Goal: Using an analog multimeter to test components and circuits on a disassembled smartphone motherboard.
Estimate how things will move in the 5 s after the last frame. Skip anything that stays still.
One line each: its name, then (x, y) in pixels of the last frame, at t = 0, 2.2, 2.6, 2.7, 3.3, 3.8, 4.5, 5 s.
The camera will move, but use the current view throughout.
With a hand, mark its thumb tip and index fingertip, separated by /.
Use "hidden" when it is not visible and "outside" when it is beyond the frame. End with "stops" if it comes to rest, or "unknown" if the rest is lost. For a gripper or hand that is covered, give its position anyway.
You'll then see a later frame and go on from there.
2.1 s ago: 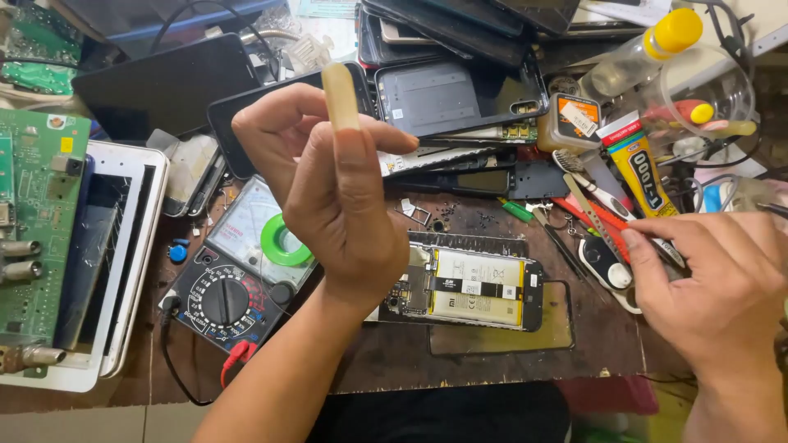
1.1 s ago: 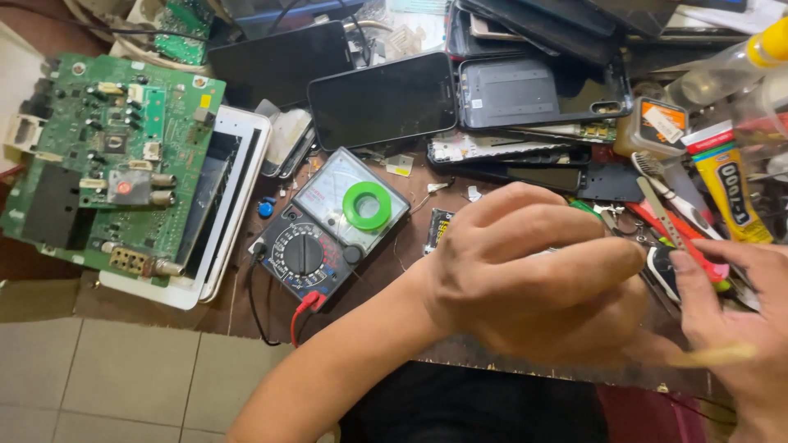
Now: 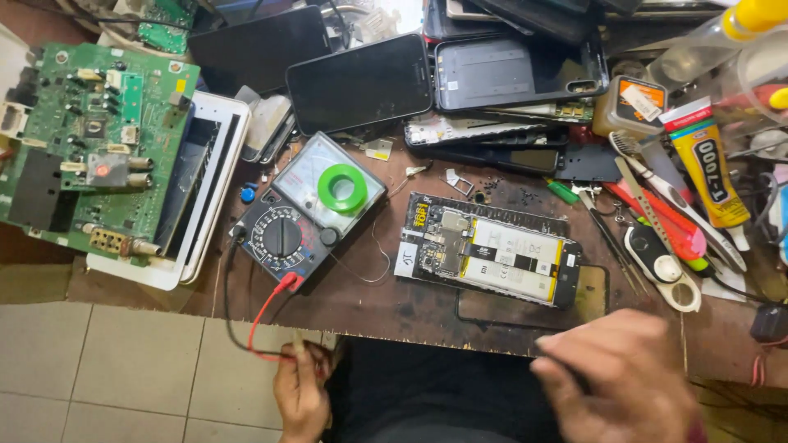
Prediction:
red multimeter probe: hidden (541, 324) (476, 319) (470, 319) (686, 345) (563, 231) (564, 225) (570, 227)
black multimeter probe: hidden hidden (433, 389) (423, 384) (398, 351) (372, 280) (378, 294) (394, 259)
opened smartphone with exposed motherboard and battery: (499, 257) (499, 257) (499, 257) (499, 257) (499, 257) (497, 247) (506, 246) (514, 246)
left hand: (298, 351)/(318, 365) (543, 393)/(574, 377) (487, 339)/(511, 298) (486, 341)/(506, 293) (446, 302)/(460, 255) (403, 241)/(426, 198) (421, 253)/(433, 207) (432, 249)/(432, 238)

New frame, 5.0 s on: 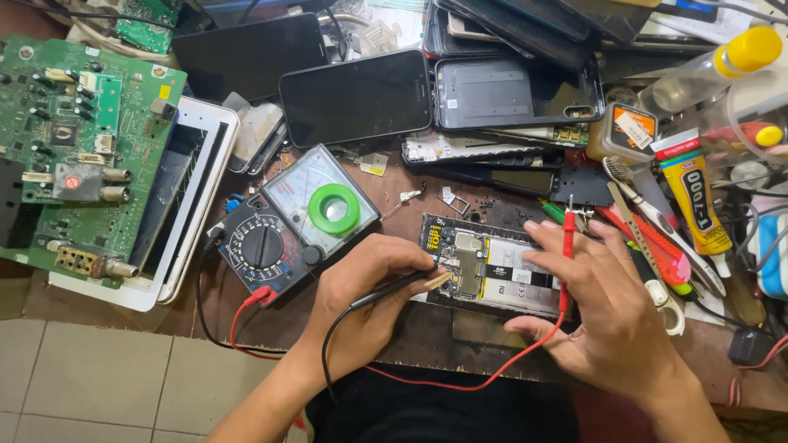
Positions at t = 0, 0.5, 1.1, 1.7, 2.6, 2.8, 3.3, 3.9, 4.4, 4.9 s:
red multimeter probe: (566, 256) (534, 302) (539, 318) (535, 316) (527, 323) (521, 324) (515, 317) (505, 308) stops
black multimeter probe: (389, 288) (405, 274) (411, 280) stops
left hand: (429, 278)/(429, 267) (434, 274)/(442, 266) (440, 281)/(444, 275) (440, 281)/(442, 276) stops
right hand: (507, 323)/(533, 260) (531, 324)/(517, 291) (515, 312)/(506, 297) (510, 307)/(500, 297) (503, 310)/(489, 305) (497, 313)/(484, 306) (492, 308)/(477, 297) (484, 298)/(470, 291) stops

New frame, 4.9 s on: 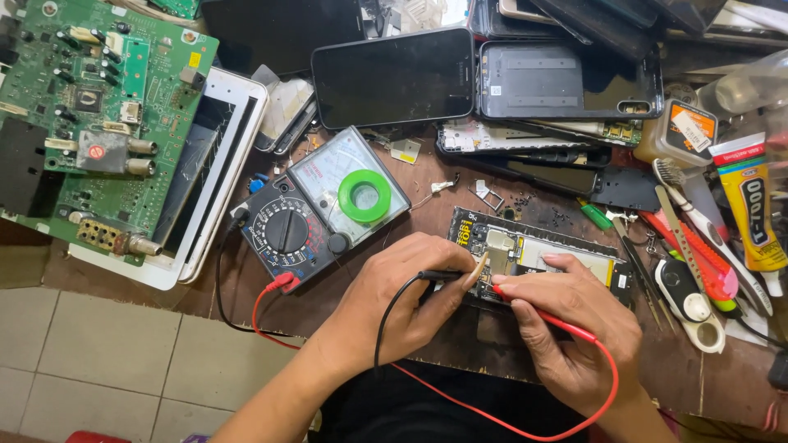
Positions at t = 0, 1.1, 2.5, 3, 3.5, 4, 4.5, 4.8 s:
red multimeter probe: (543, 315) (417, 195) (576, 310) (559, 324) (557, 320) (554, 323) (544, 323) (544, 322)
black multimeter probe: (445, 276) (428, 284) (443, 277) (440, 269) (438, 264) stops
green solder wire spool: (364, 197) (360, 199) (423, 177) stops
left hand: (474, 279)/(472, 276) (455, 289)/(456, 275) (468, 278)/(467, 275) (470, 273)/(466, 272) stops
right hand: (519, 302)/(504, 293) (392, 235)/(381, 200) (564, 316)/(535, 272) (526, 313)/(516, 294) (526, 306)/(517, 291) (520, 307)/(511, 295) (513, 309)/(501, 297) (515, 308)/(501, 297)

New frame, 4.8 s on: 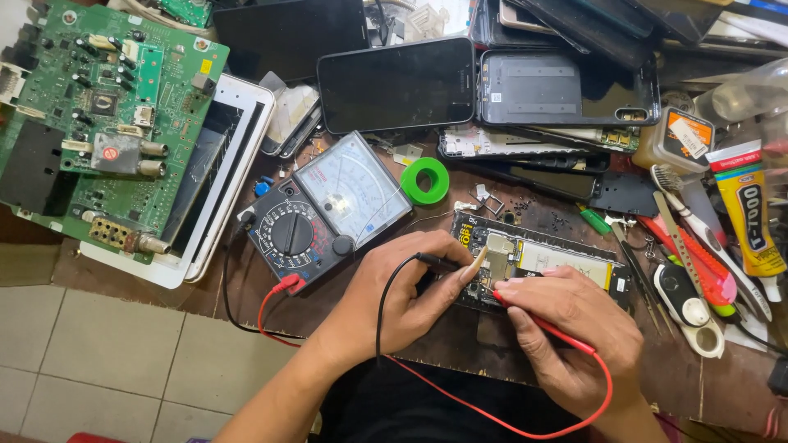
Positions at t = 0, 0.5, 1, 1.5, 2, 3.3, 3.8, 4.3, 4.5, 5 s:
red multimeter probe: (543, 324) (541, 322) (540, 324) (544, 323) (541, 323) (548, 292) (548, 289) (550, 277) (546, 273) (546, 273)
black multimeter probe: (441, 262) (441, 263) (441, 263) (440, 263) (440, 264) (437, 281) stops
right hand: (515, 309)/(501, 298) (511, 309)/(500, 296) (509, 309)/(499, 297) (515, 308)/(504, 298) (512, 308)/(501, 298) (519, 281)/(505, 268) (519, 279)/(505, 266) (523, 264)/(507, 256) (521, 261)/(504, 255) (518, 259)/(503, 253)

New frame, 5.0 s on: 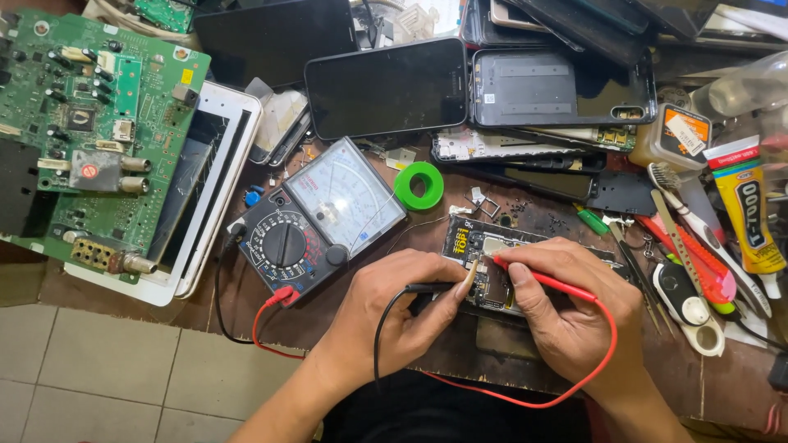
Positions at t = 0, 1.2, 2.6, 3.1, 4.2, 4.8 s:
red multimeter probe: (544, 279) (547, 314) (539, 313) stops
right hand: (516, 266)/(500, 259) (519, 299)/(504, 286) (510, 300)/(497, 286) stops

